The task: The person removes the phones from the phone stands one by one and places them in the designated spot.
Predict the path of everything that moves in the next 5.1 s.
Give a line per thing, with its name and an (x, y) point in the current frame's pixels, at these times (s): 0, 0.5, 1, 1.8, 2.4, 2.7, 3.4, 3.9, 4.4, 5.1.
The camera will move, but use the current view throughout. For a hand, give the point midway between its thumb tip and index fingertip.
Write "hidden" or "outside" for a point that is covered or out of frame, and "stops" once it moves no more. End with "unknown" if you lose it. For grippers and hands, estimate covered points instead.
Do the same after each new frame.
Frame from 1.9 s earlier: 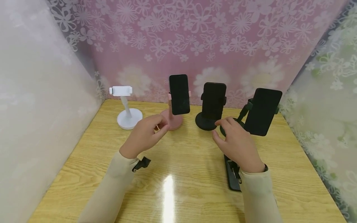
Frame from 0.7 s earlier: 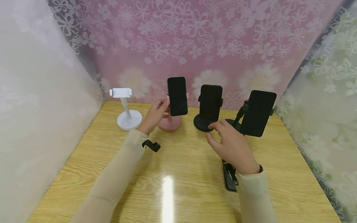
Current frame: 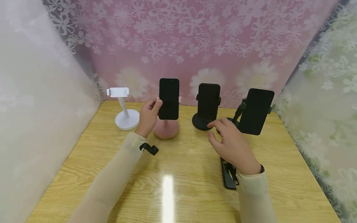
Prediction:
pink phone stand: (166, 123) (157, 145) (168, 158) (163, 155) (159, 155) (159, 156) (160, 156) (162, 156) (162, 158) (167, 164)
black-screened phone with light green edge: (169, 99) (172, 121) (182, 133) (176, 140) (176, 140) (177, 140) (179, 142) (180, 142) (180, 143) (185, 148)
left hand: (167, 100) (166, 121) (175, 133) (170, 142) (169, 138) (169, 136) (168, 145) (170, 146) (172, 144) (175, 147)
right hand: (211, 130) (207, 132) (204, 136) (195, 147) (189, 146) (189, 145) (194, 146) (191, 138) (194, 143) (194, 143)

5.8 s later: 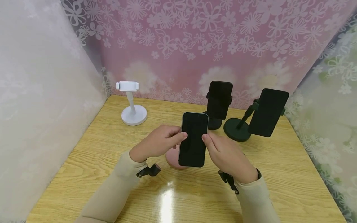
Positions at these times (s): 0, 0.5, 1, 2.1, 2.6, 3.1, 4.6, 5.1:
black-screened phone with light green edge: (194, 139) (196, 138) (195, 141) (194, 141) (194, 141) (192, 150) (191, 153) (191, 154)
right hand: (206, 140) (211, 140) (210, 145) (210, 144) (208, 123) (189, 120) (185, 122) (187, 124)

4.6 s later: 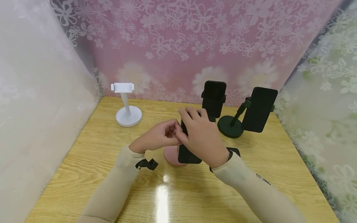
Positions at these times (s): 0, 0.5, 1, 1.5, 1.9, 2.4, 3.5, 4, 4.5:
left hand: (185, 138) (187, 140) (188, 140) (188, 140) (186, 139) (186, 139) (188, 139) (189, 138) (192, 143)

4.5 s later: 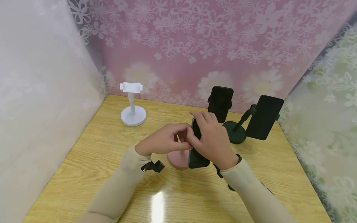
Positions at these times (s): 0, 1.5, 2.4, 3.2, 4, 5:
black-screened phone with light green edge: (197, 152) (197, 144) (200, 142) (240, 151) (257, 173) (254, 179)
right hand: (193, 120) (196, 124) (197, 126) (245, 137) (253, 154) (248, 158)

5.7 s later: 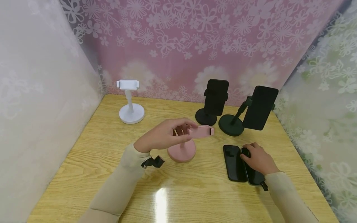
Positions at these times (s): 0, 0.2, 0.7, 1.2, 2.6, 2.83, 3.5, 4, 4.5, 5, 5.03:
pink phone stand: (184, 146) (184, 146) (184, 146) (185, 145) (187, 144) (187, 143) (188, 141) (179, 126) (174, 106) stops
black-screened phone with light green edge: (253, 170) (253, 171) (253, 171) (253, 171) hidden (270, 151) stops
left hand: (199, 132) (199, 132) (199, 132) (199, 132) (199, 132) (199, 131) (193, 130) (183, 106) (174, 90) (172, 91) (171, 92)
right hand: (245, 151) (245, 152) (247, 152) (246, 153) (227, 131) (221, 133) (227, 129) (228, 129) (227, 127) (223, 126) (223, 126)

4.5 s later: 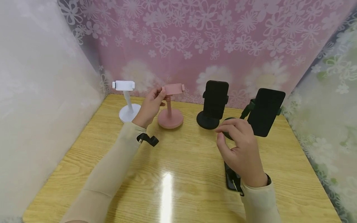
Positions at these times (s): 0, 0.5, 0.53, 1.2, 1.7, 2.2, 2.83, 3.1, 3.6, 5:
black phone stand: (208, 121) (208, 121) (208, 121) (208, 121) (208, 121) (208, 121) (209, 122) (208, 123) (203, 135) (168, 155)
black phone: (215, 100) (215, 100) (215, 100) (215, 100) (215, 100) (215, 100) (213, 102) (211, 106) (213, 108) (181, 140)
left hand: (171, 91) (169, 93) (168, 93) (175, 120) (172, 124) (174, 127) (174, 129) (173, 129) (172, 128) (170, 140)
right hand: (221, 133) (218, 132) (218, 132) (224, 121) (230, 113) (237, 99) (226, 103) (224, 102) (227, 103) (194, 133)

